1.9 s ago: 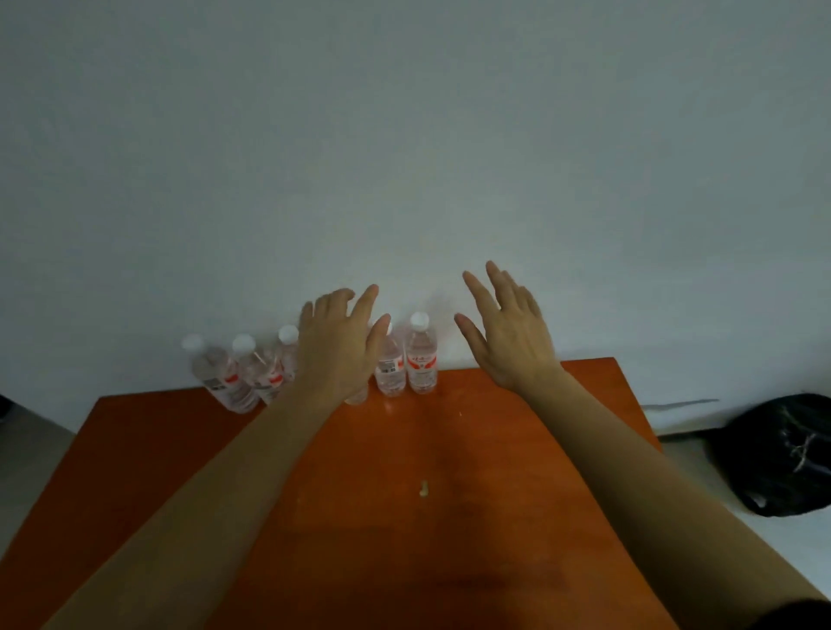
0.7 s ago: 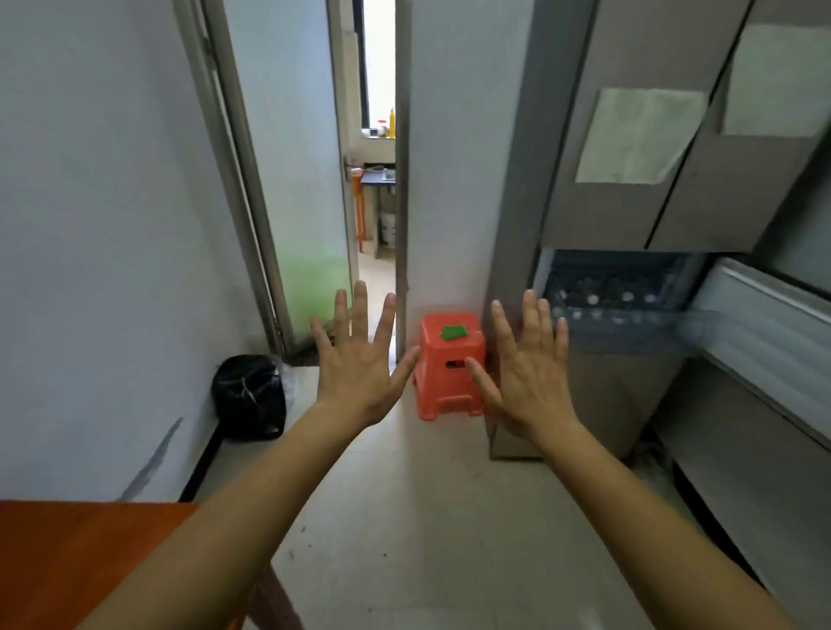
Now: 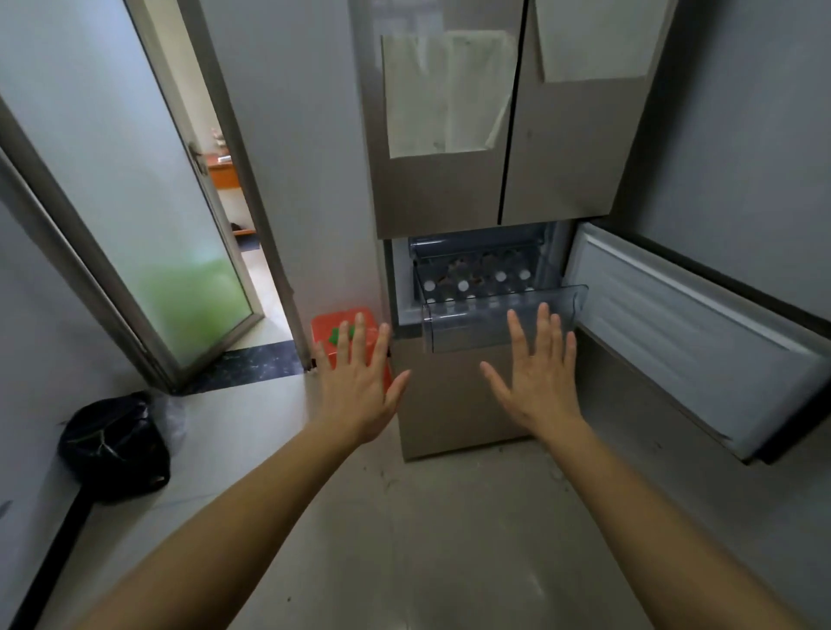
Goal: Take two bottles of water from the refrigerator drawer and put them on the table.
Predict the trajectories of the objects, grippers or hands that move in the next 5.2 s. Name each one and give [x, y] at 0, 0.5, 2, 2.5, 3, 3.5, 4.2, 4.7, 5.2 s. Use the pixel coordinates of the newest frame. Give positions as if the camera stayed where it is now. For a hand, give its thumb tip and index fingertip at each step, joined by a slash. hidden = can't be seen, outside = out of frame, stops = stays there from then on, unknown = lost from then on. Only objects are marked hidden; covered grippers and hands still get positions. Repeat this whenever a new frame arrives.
clear water bottle with white cap: hidden [452, 247] [469, 260] [474, 274] [472, 276] [450, 251] [317, 347] outside hidden
clear water bottle with white cap: hidden [480, 240] [505, 258] [515, 271] [510, 276] [474, 263] [362, 296] [22, 626] hidden
left hand: [409, 368]/[382, 319] [450, 290]/[437, 267] [481, 289]/[471, 280] [474, 281]/[469, 274] [483, 290]/[464, 272] [458, 258]/[438, 244] [329, 343]/[288, 333] outside unknown
right hand: [486, 363]/[517, 310] [498, 293]/[518, 269] [502, 282]/[502, 273] [509, 264]/[514, 262] [501, 293]/[515, 273] [470, 275]/[473, 253] [356, 308]/[355, 267] outside unknown

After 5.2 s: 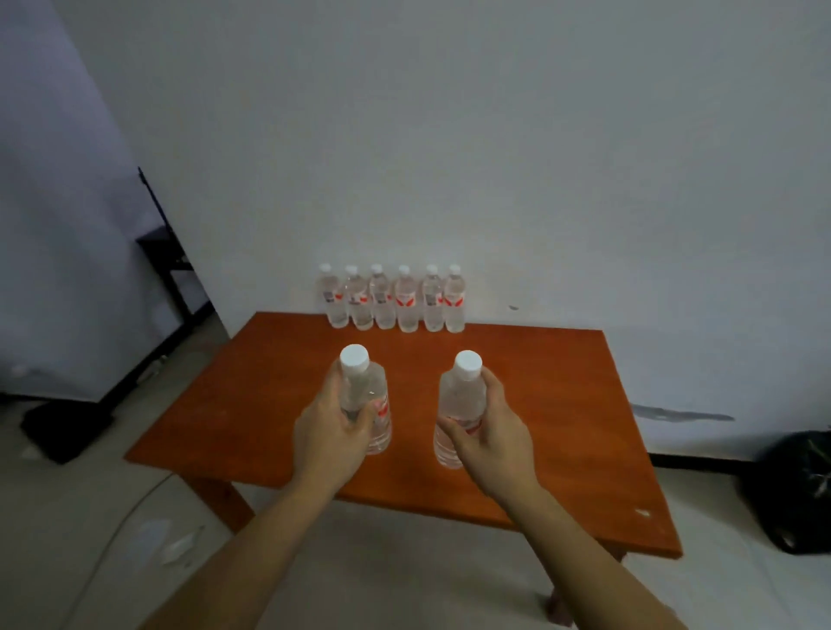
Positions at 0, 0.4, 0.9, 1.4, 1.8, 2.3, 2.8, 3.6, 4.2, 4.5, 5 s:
clear water bottle with white cap: [365, 399] [321, 308] [315, 302] [323, 301] [326, 305] [327, 308] [327, 308] hidden hidden hidden hidden
clear water bottle with white cap: [460, 407] [400, 323] [373, 317] [356, 317] stops
left hand: [377, 402]/[348, 354] [330, 307]/[306, 280] [317, 296]/[307, 279] [324, 293]/[320, 285] [326, 302]/[320, 290] [314, 277]/[314, 267] [438, 270]/[444, 227] unknown
right hand: [437, 417]/[478, 362] [377, 319]/[405, 283] [349, 308]/[371, 284] [335, 308]/[356, 289] [337, 310]/[358, 290] [347, 288]/[370, 270] [481, 318]/[534, 286] unknown

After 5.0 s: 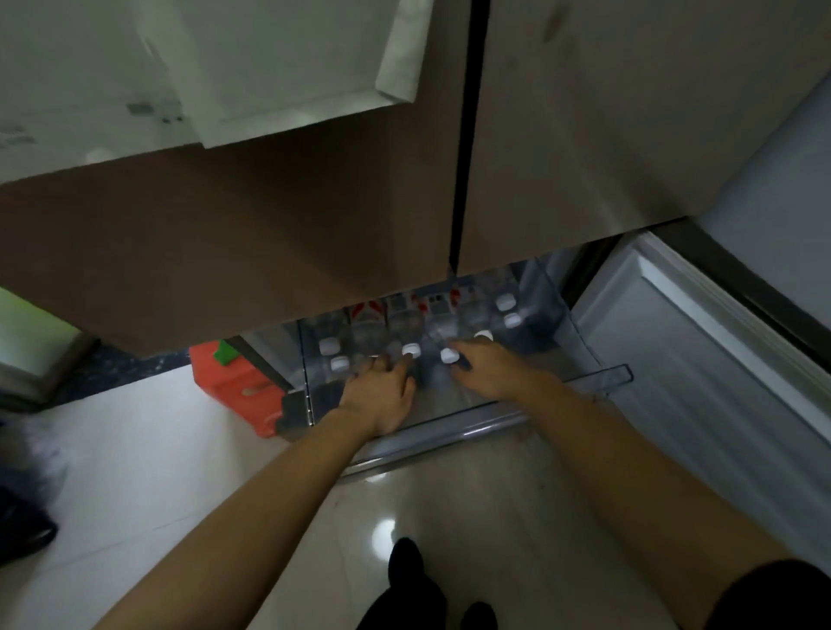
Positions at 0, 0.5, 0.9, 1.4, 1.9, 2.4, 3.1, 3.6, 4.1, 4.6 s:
clear water bottle with white cap: [404, 321] [408, 323] [410, 358] [398, 372] [390, 387] [373, 387] outside hidden hidden hidden
clear water bottle with white cap: [441, 322] [443, 323] [448, 351] [471, 361] [476, 376] [461, 351] [235, 578] hidden hidden hidden
left hand: [409, 378]/[405, 352] [415, 359]/[421, 334] [411, 404]/[426, 393] [398, 353]/[393, 337] [411, 397]/[375, 357] [399, 391]/[352, 361] outside unknown
right hand: [451, 367]/[447, 355] [452, 369]/[439, 351] [462, 398]/[447, 385] [475, 343]/[469, 328] [457, 404]/[472, 352] [445, 377]/[468, 329] outside/[217, 501] unknown

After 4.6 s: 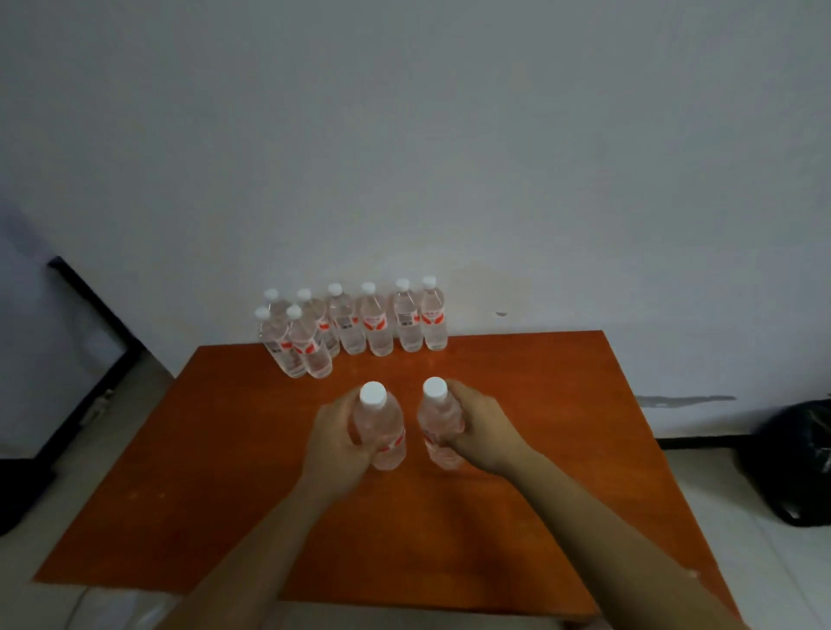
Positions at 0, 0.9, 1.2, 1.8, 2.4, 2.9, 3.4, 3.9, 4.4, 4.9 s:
clear water bottle with white cap: [380, 425] [339, 337] stops
clear water bottle with white cap: [441, 422] [366, 336] stops
left hand: [394, 438]/[374, 390] [341, 339]/[337, 312] [338, 336]/[337, 309] [316, 295]/[318, 265] [531, 255]/[536, 221] outside unknown
right hand: [436, 432]/[433, 390] [363, 343]/[365, 314] [364, 339]/[365, 310] [382, 282]/[387, 258] [622, 288]/[654, 263] unknown

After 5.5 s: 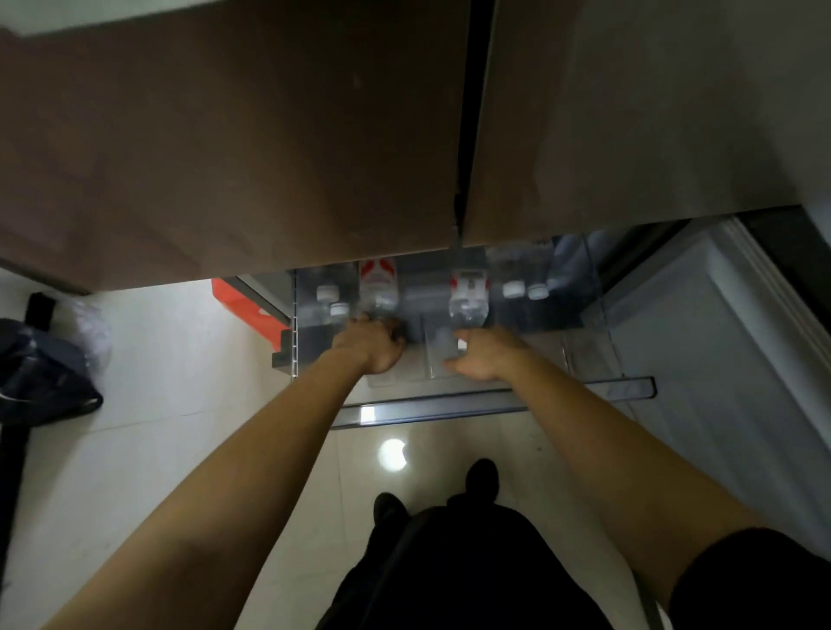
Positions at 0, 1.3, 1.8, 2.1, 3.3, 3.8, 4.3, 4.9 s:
clear water bottle with white cap: [379, 287] [357, 342] [345, 350] [266, 368] hidden hidden hidden outside
clear water bottle with white cap: [467, 301] [441, 336] [441, 337] [373, 315] hidden hidden hidden outside
left hand: [404, 337]/[397, 327] [379, 361]/[344, 315] [372, 364]/[320, 323] [305, 378]/[221, 344] unknown
right hand: [443, 361]/[450, 344] [418, 352]/[456, 301] [421, 347]/[447, 296] [369, 353]/[367, 278] unknown

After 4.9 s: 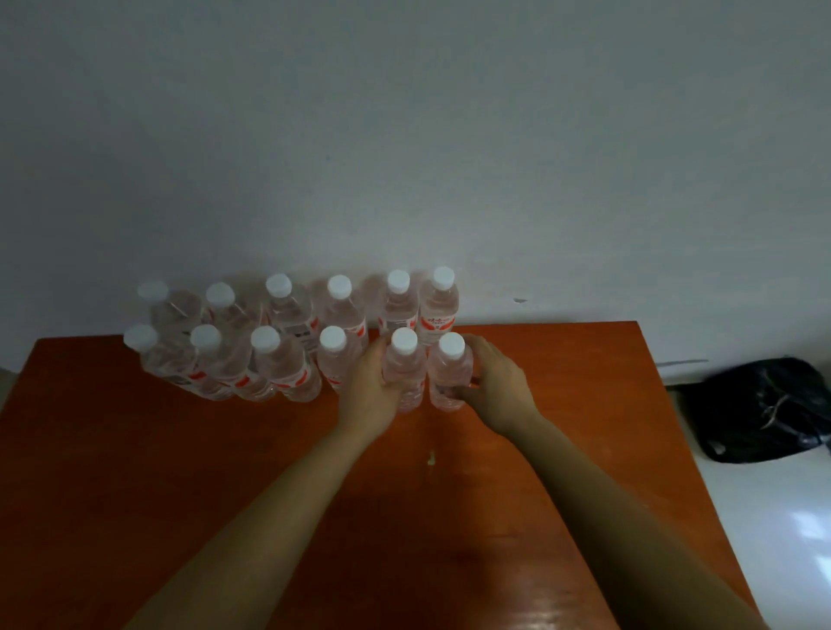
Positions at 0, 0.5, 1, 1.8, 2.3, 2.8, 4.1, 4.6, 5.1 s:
clear water bottle with white cap: [404, 369] [402, 339] [417, 348] hidden hidden hidden hidden hidden hidden
clear water bottle with white cap: [449, 372] [441, 333] [451, 340] hidden hidden hidden hidden hidden hidden
left hand: [419, 373]/[406, 330] [410, 347]/[397, 305] [421, 314]/[409, 269] outside unknown
right hand: [442, 390]/[456, 338] [441, 354]/[458, 291] [505, 303]/[519, 265] outside unknown

